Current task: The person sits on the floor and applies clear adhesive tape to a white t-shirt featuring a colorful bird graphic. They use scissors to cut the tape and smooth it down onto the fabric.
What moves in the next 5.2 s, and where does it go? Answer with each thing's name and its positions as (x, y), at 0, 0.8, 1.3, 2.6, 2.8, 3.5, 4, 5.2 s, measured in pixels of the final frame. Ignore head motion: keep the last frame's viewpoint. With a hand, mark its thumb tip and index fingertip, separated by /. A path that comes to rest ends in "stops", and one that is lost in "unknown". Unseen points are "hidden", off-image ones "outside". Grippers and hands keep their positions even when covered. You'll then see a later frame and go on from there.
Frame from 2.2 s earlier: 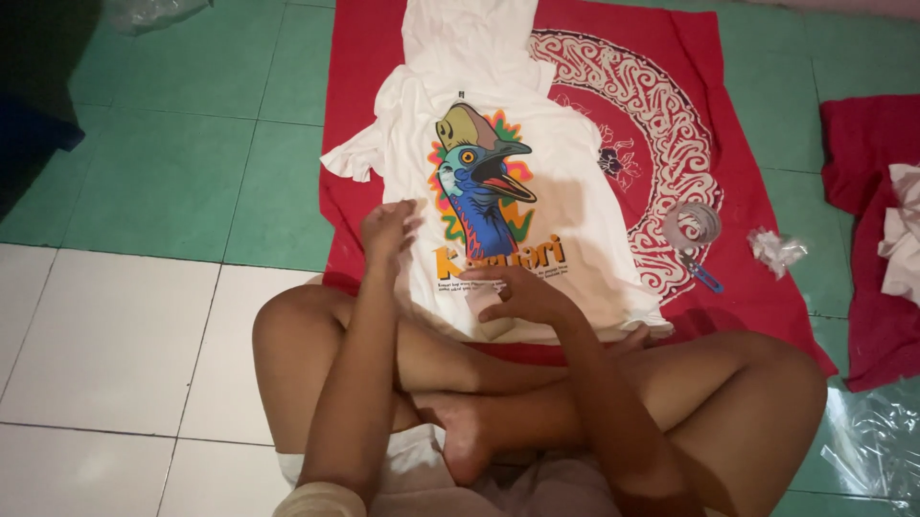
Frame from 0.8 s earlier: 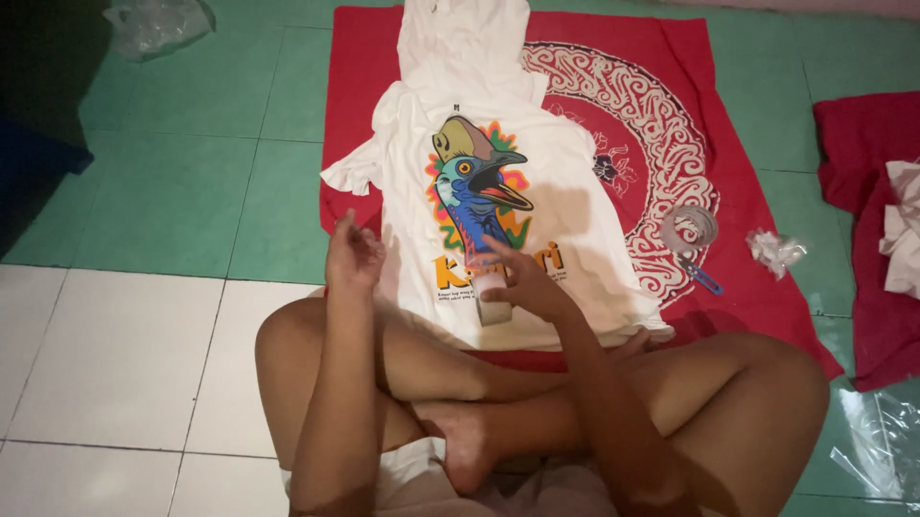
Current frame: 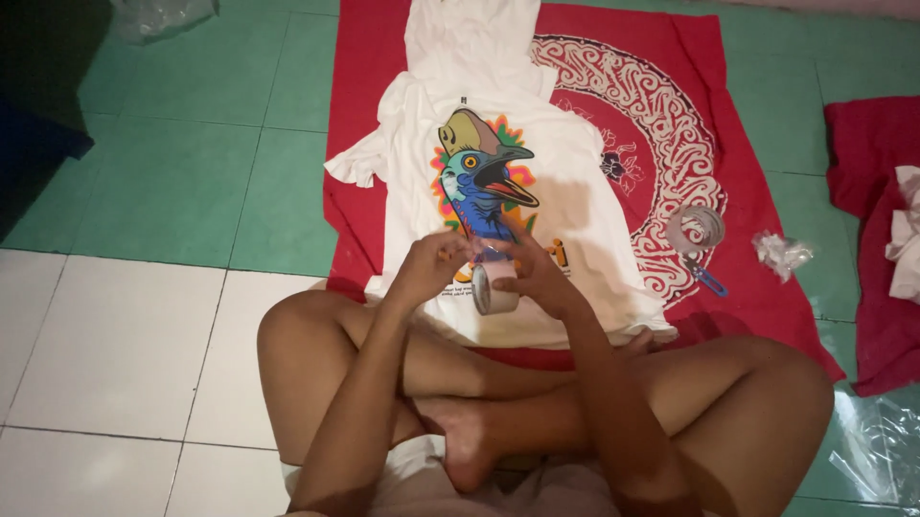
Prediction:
roll of clear tape: (494, 287) (485, 291) (484, 278) (509, 308) (517, 306) (516, 287) (518, 287) (517, 276)
blue utility knife: (706, 277) (706, 277) (706, 277) (598, 258) (563, 256) (563, 264) (553, 267) (560, 260)
left hand: (474, 255)/(475, 250) (477, 261)/(476, 244) (472, 253)/(480, 243) (500, 274)/(511, 269) (519, 285)/(520, 275) (516, 305)/(526, 263) (515, 307)/(526, 266) (520, 310)/(524, 230)
right hand: (491, 286)/(502, 215) (484, 295)/(491, 220) (481, 300)/(491, 230) (605, 277)/(588, 255) (566, 256)/(559, 267) (550, 272)/(544, 267) (537, 274)/(534, 270) (544, 273)/(545, 270)

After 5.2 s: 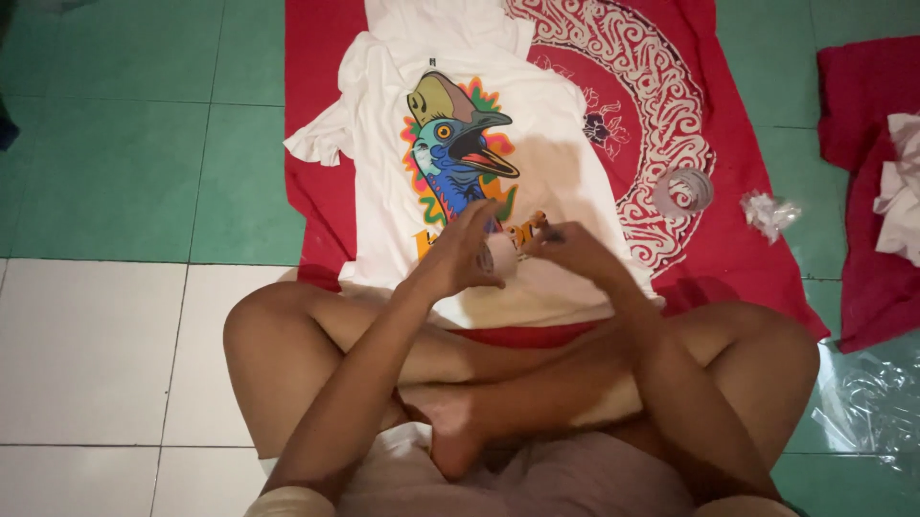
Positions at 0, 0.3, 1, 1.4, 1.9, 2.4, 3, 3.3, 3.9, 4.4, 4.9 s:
roll of clear tape: (499, 256) (496, 240) (509, 232) (497, 243) (497, 243) (497, 243) (497, 228) (483, 206) (470, 203) stops
blue utility knife: (543, 236) (535, 244) (528, 248) (559, 232) (567, 232) (575, 232) stops
crumpled wad of clear tape: (769, 215) (769, 215) (769, 215) (769, 215) (769, 215) (769, 215) (765, 217) (758, 213) (749, 206) (797, 226) (804, 221)
left hand: (503, 290)/(504, 205) (507, 263)/(487, 192) (446, 202)/(435, 162) (452, 198)/(451, 163) (515, 253)/(523, 209) (464, 204)/(464, 192) (488, 235)/(492, 231) (467, 210)/(462, 214) (444, 211)/(467, 168) (449, 208)/(470, 183) (450, 200)/(467, 185)
right hand: (527, 249)/(529, 245) (508, 262)/(516, 258) (519, 256)/(517, 243) (558, 228)/(550, 228) (522, 236)/(519, 220) (664, 148)/(675, 135) (769, 225)/(789, 231) (758, 220)/(775, 240) (735, 214)/(739, 197) (838, 223)/(842, 232) (788, 223)/(822, 235)

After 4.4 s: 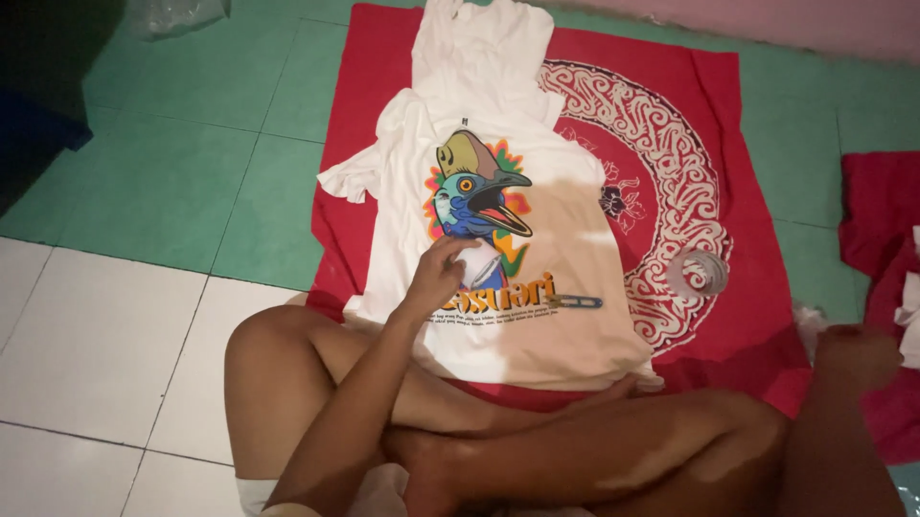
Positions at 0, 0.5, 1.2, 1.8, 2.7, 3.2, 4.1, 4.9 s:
roll of clear tape: (479, 264) (478, 264) (472, 269) (480, 295) (491, 259) (490, 274) stops
crumpled wad of clear tape: (809, 327) (817, 323) (823, 351) stops
left hand: (456, 266)/(479, 246) (458, 259)/(476, 247) (471, 260)/(472, 252) (478, 269)/(479, 249) (487, 256)/(490, 242) (494, 273)/(486, 250) (491, 278)/(486, 257) (490, 280)/(485, 260)
right hand: (853, 332)/(857, 341) (800, 323)/(837, 340) (653, 272)/(675, 234) (484, 302)/(489, 288) (492, 276)/(498, 258) (497, 290)/(498, 271) (493, 297)/(493, 280) (493, 300)/(495, 283)

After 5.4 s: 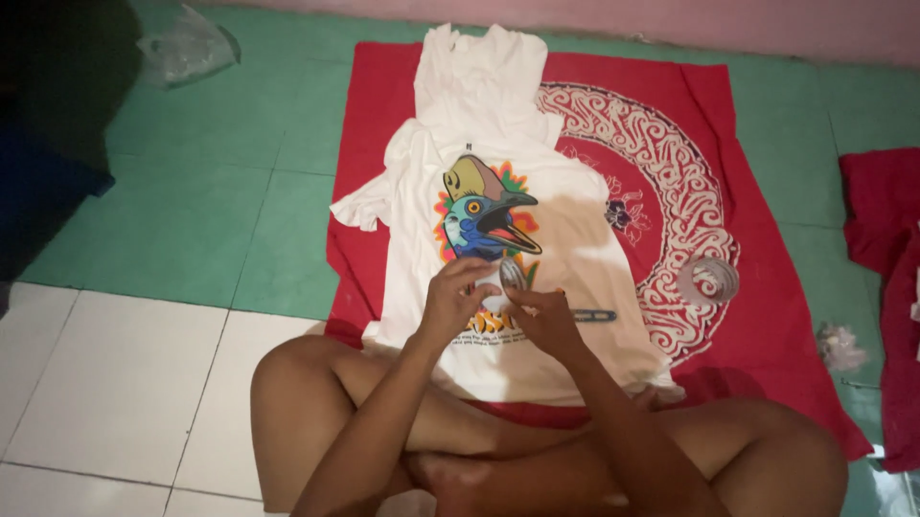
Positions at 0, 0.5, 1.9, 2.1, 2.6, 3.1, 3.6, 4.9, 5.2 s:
left hand: (502, 289)/(497, 269) (494, 278)/(496, 271) (496, 272)/(496, 274) (492, 270)/(494, 278) (489, 272)/(490, 281) (489, 279)/(490, 286) (472, 263)/(476, 270) stops

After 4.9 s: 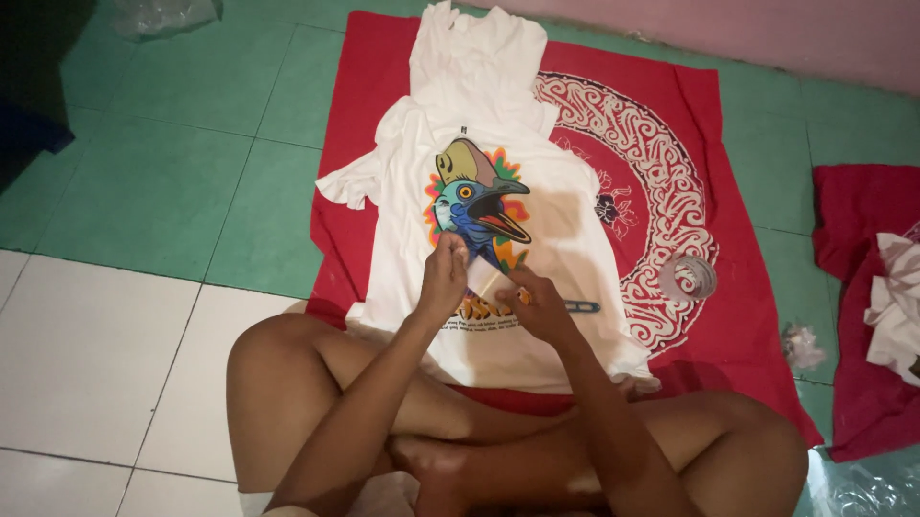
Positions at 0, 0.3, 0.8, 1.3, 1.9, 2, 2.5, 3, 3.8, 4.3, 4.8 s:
roll of clear tape: (492, 283) (491, 278) (488, 279) (495, 282) (500, 278) (499, 278) (509, 275) (502, 284) (514, 282) (507, 283) (507, 278)
left hand: (457, 248)/(463, 251) (459, 247)/(463, 252) (457, 243)/(457, 251) (465, 245)/(467, 249) (481, 263)/(470, 242) (480, 263)/(471, 242) (474, 269)/(481, 253) (475, 272)/(474, 263) (482, 277)/(489, 270) (477, 275)/(478, 272) (475, 266)/(474, 266)
right hand: (497, 290)/(494, 281) (493, 292)/(494, 281) (497, 292)/(494, 289) (500, 289)/(500, 285) (502, 287)/(508, 289) (504, 286)/(509, 290) (500, 289)/(521, 281) stops

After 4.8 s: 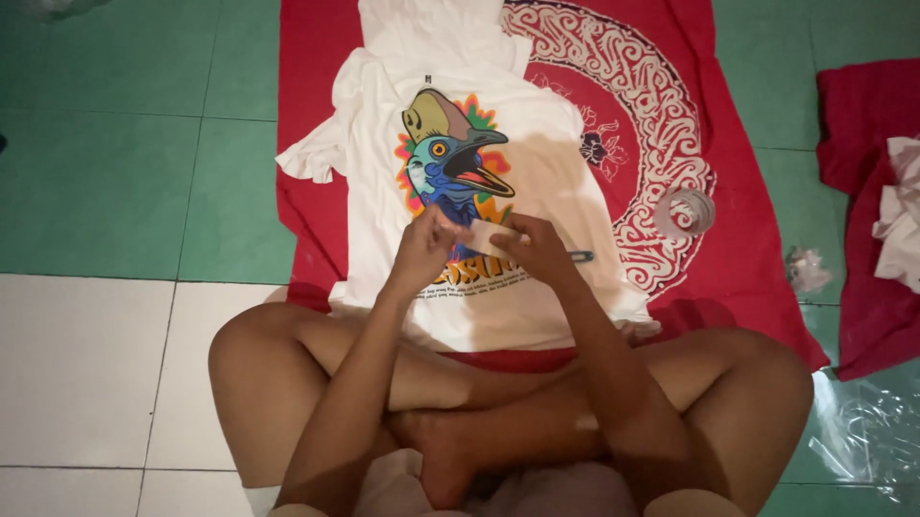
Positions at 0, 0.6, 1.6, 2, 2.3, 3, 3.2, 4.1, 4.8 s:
left hand: (454, 230)/(453, 231) (456, 226)/(459, 226) (458, 221)/(457, 225) (457, 219)/(455, 223) (462, 221)/(455, 222) (459, 219)/(456, 224) (457, 217)/(451, 220) (420, 199)/(425, 186) (466, 226)/(469, 218)
right hand: (490, 237)/(503, 242) (494, 237)/(507, 242) (492, 238)/(502, 238) (491, 235)/(505, 242) (483, 243)/(496, 247) (496, 232)/(507, 242) (492, 236)/(501, 246) (486, 258)/(493, 249) (487, 246)/(504, 197)

